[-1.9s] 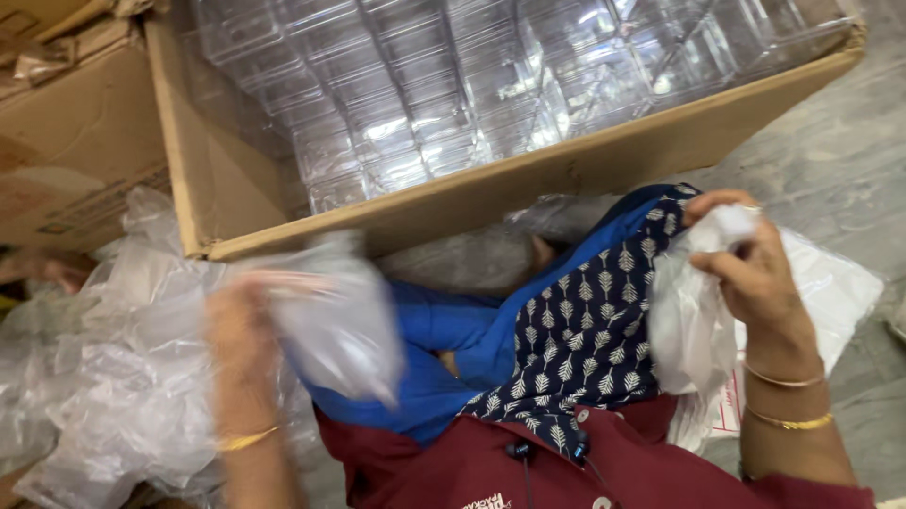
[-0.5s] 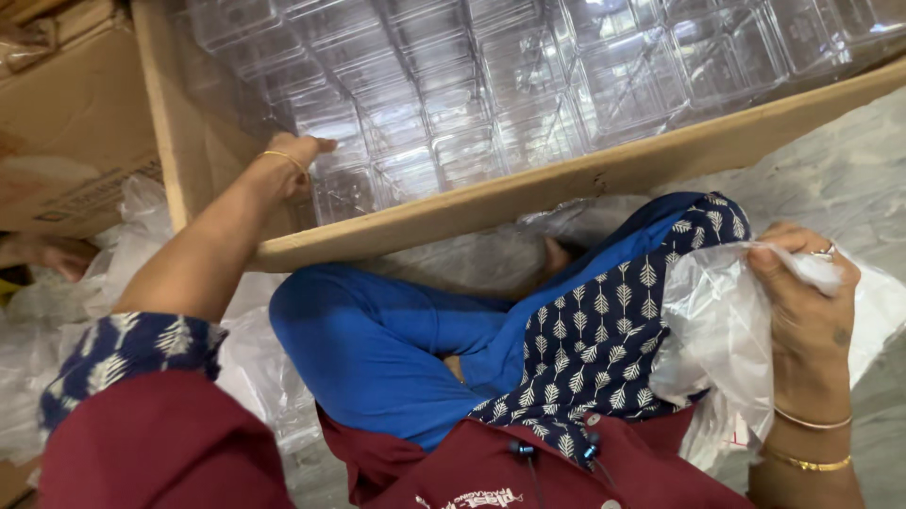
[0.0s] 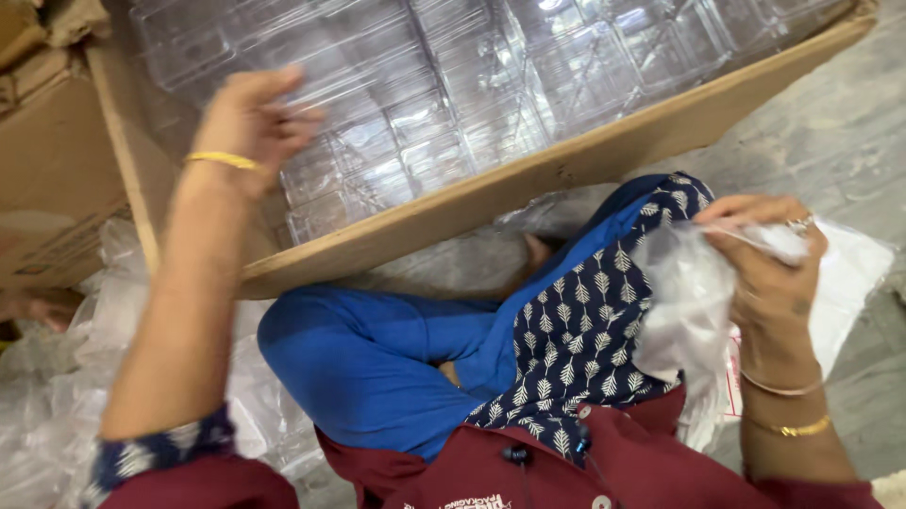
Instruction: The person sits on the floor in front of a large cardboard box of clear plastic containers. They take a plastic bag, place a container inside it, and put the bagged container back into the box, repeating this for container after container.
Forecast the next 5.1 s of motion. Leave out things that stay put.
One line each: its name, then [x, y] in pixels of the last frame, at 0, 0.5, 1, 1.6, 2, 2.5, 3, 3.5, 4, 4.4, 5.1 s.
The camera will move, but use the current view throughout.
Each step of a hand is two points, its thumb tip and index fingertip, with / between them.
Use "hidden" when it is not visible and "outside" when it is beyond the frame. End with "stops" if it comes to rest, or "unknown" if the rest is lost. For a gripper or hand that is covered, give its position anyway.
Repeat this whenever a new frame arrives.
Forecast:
bunch of thin plastic bags: [689, 304] [672, 266] [647, 271] [680, 187] [706, 203] [724, 339] [698, 295] [633, 287] [645, 293] [682, 300] [666, 310]
clear plastic container: [340, 106] [593, 67] [613, 59] [613, 59] [654, 106] [684, 256] [549, 380] [11, 451] hidden hidden hidden
translucent plastic bag: hidden hidden [635, 234] [609, 135] [643, 135] [700, 257] [550, 349] [17, 446] hidden hidden hidden
clear plastic container: hidden hidden hidden hidden hidden hidden hidden hidden hidden [360, 161] [378, 88]
left hand: [303, 72]/[302, 83] [624, 78]/[580, 48] [635, 142]/[625, 136] [535, 49]/[524, 22] [580, 71]/[575, 67] [611, 203]/[613, 197] [498, 287]/[518, 304] outside outside/[11, 285] [345, 134]/[331, 151] [362, 65]/[354, 86]
right hand: [706, 234]/[730, 225] [753, 161]/[729, 172] [729, 130]/[696, 147] [674, 38]/[677, 29] [740, 68]/[720, 55] [708, 230]/[710, 227] [630, 242]/[638, 226] [669, 207]/[651, 192] [665, 214]/[664, 207] [709, 214]/[715, 223] [689, 228]/[699, 226]

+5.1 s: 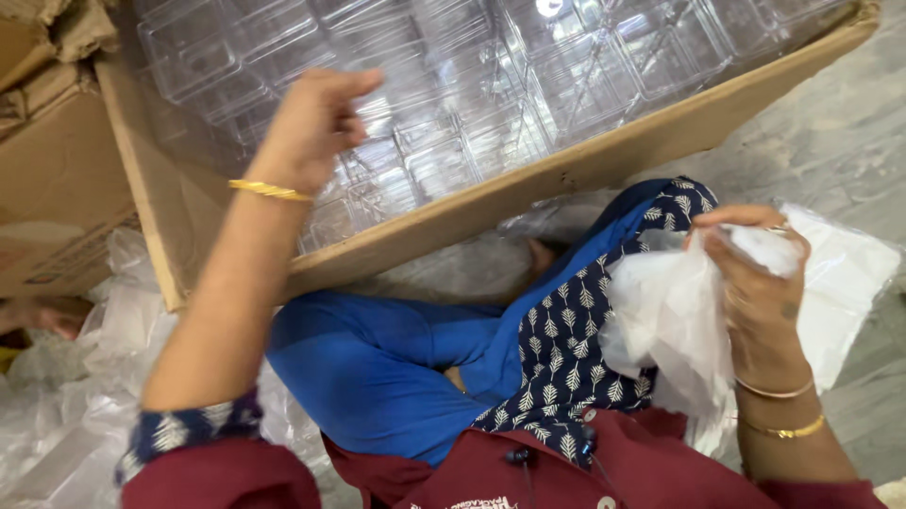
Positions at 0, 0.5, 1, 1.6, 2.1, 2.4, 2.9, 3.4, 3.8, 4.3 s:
bunch of thin plastic bags: [677, 314] [648, 273] [651, 275] [663, 278] [684, 183] [694, 180] [728, 346] [680, 315] [676, 300] [711, 294]
clear plastic container: [389, 99] [615, 85] [615, 68] [615, 68] [615, 68] [632, 92] [692, 255] [560, 384] [40, 420] hidden
translucent plastic bag: hidden hidden [638, 261] [606, 268] [622, 117] [631, 111] [717, 257] [557, 351] [44, 416] hidden
left hand: [374, 77]/[366, 97] [630, 99]/[594, 69] [694, 208]/[674, 170] [554, 145]/[549, 159] [537, 59]/[524, 51] [551, 75]/[551, 76] [623, 210]/[627, 205] [554, 304]/[577, 308] outside/[2, 441] [13, 369]/[2, 368]
right hand: [698, 231]/[709, 230] [686, 176]/[704, 173] [696, 161]/[698, 174] [727, 132]/[736, 155] [677, 36]/[678, 26] [710, 57]/[687, 29] [714, 228]/[716, 231] [652, 240]/[663, 225] [703, 220]/[696, 213] [714, 239]/[711, 237]

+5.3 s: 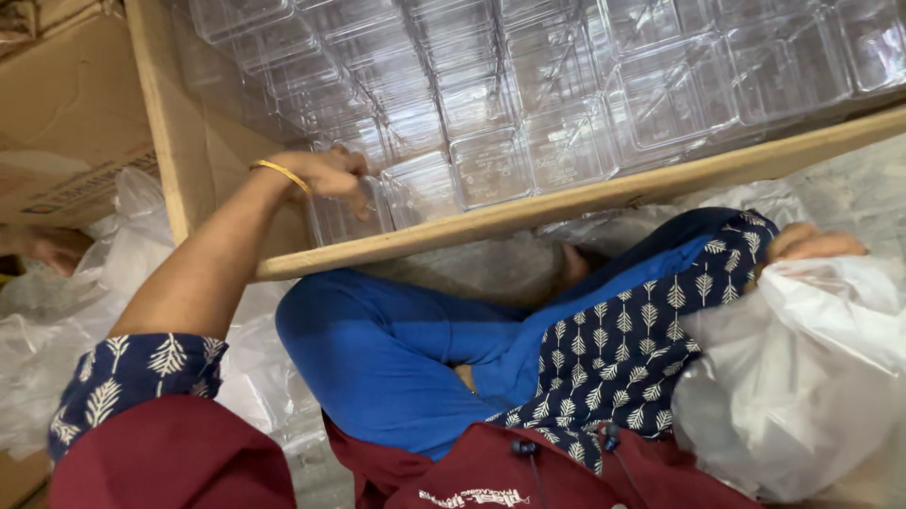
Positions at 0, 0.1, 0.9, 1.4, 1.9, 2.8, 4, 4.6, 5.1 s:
bunch of thin plastic bags: [800, 361] [794, 361] [740, 285] [719, 314] [725, 306] [751, 296] outside outside [820, 350]
clear plastic container: [347, 212] [345, 210] [722, 105] [722, 105] [722, 105] [785, 210] [298, 356] hidden hidden
translucent plastic bag: hidden hidden hidden [703, 324] [699, 280] [786, 154] [293, 351] hidden hidden
translucent plastic bag: hidden hidden hidden hidden hidden hidden outside outside [772, 239]
left hand: [362, 215]/[363, 177] [357, 202]/[343, 170] [766, 164]/[741, 104] [795, 238]/[760, 216] [654, 157]/[640, 156] [636, 158]/[632, 166] [282, 319]/[290, 285] unknown
right hand: [769, 260]/[783, 256] [776, 266]/[792, 262] [807, 170]/[827, 167] [819, 167]/[806, 168] [824, 179]/[838, 195] [802, 212]/[818, 157] outside outside [810, 275]/[806, 267]

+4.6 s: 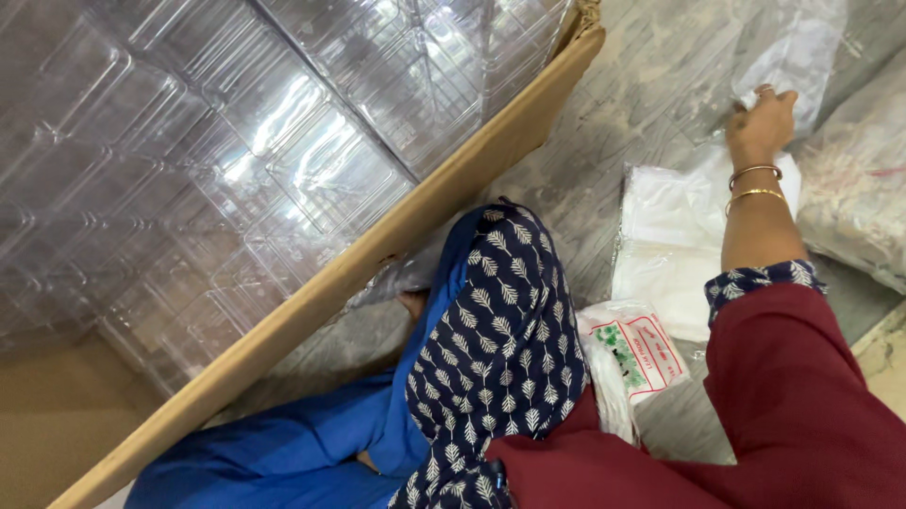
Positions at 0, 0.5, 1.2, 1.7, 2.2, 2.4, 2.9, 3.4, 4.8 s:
bunch of thin plastic bags: [736, 177] [594, 313] [472, 436] [491, 399] [412, 505] [398, 492] [410, 465] outside [469, 204]
translucent plastic bag: [793, 57] [502, 231] [377, 359] [355, 344] [282, 393] [259, 367] [276, 374] [344, 458] [354, 112]
right hand: [735, 93]/[753, 73] [552, 248]/[548, 241] [414, 348]/[414, 325] [435, 333]/[455, 252] [357, 402]/[358, 396] [365, 391]/[393, 388] [378, 372]/[384, 374] [403, 363]/[419, 377] [434, 54]/[406, 25]

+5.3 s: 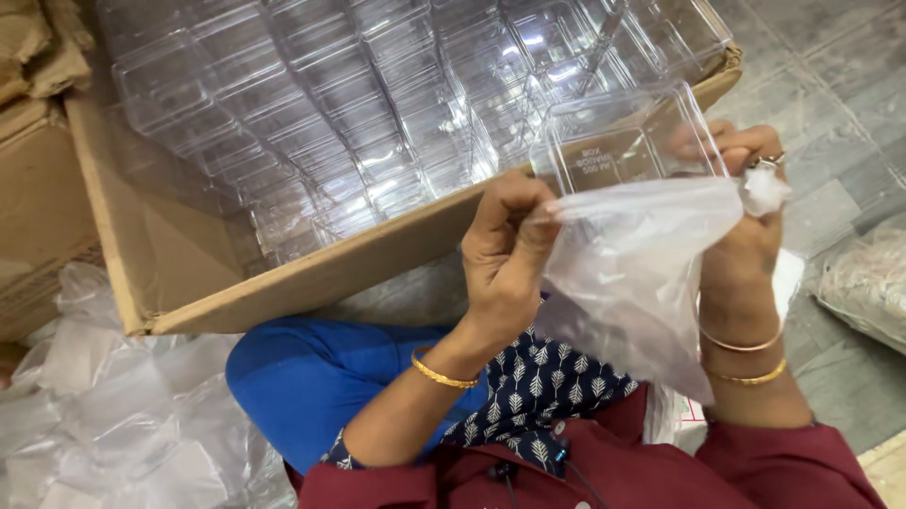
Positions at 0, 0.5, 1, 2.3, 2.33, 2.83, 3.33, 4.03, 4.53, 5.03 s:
bunch of thin plastic bags: [651, 290] [643, 352] [631, 375] [640, 381] [640, 381] [583, 314] [585, 311] [612, 304] [621, 305] [611, 274]
translucent plastic bag: [630, 276] [621, 336] [588, 318] [606, 356] [606, 358] [128, 405] outside hidden hidden hidden
clear plastic container: [630, 156] [603, 192] [583, 256] [613, 364] [610, 367] [128, 405] outside hidden hidden hidden
clear plastic container: hidden hidden hidden hidden hidden hidden hidden [510, 137] [507, 78] [594, 86]
left hand: [554, 216]/[553, 218] [529, 244]/[526, 246] [533, 260]/[537, 264] [573, 285]/[577, 287] [574, 292]/[578, 293] [39, 448]/[24, 454] [54, 345]/[34, 344] [516, 114]/[473, 115] [514, 70]/[475, 74] [628, 154]/[603, 127]
right hand: [732, 156]/[711, 161] [673, 289]/[695, 194] [639, 272]/[636, 279] [633, 281]/[629, 273] [629, 278]/[623, 274] [579, 261]/[580, 228] [578, 238]/[594, 223] [609, 224]/[623, 233] [620, 224]/[624, 226] [650, 173]/[655, 201]

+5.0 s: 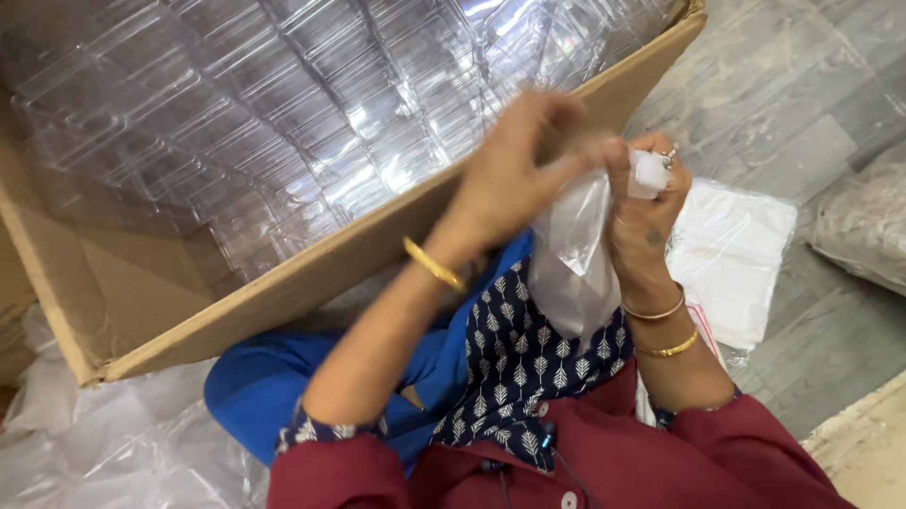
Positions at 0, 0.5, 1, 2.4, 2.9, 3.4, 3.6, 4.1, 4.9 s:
bunch of thin plastic bags: [578, 254] [573, 251] [581, 254] [633, 327] [641, 276] [575, 295] [578, 292] [563, 280] [593, 281]
clear plastic container: [531, 49] [531, 49] [531, 49] [603, 220] [557, 357] outside [24, 508] hidden hidden
translucent plastic bag: hidden [565, 236] [564, 234] [617, 202] [553, 334] [14, 504] [25, 508] hidden hidden
clear plastic container: hidden hidden hidden hidden hidden hidden hidden [256, 249] [320, 146]
left hand: [578, 126]/[550, 98] [561, 160]/[554, 155] [537, 136]/[542, 140] [533, 209]/[539, 211] [507, 311]/[520, 311] outside outside [139, 184]/[142, 177] [300, 142]/[290, 150]
right hand: [608, 142]/[617, 171] [595, 160]/[619, 153] [625, 131]/[602, 133] [632, 235]/[622, 203] [529, 230]/[535, 224] [550, 233]/[547, 229] [558, 218]/[569, 227] [555, 212]/[564, 213] [595, 210]/[596, 213]

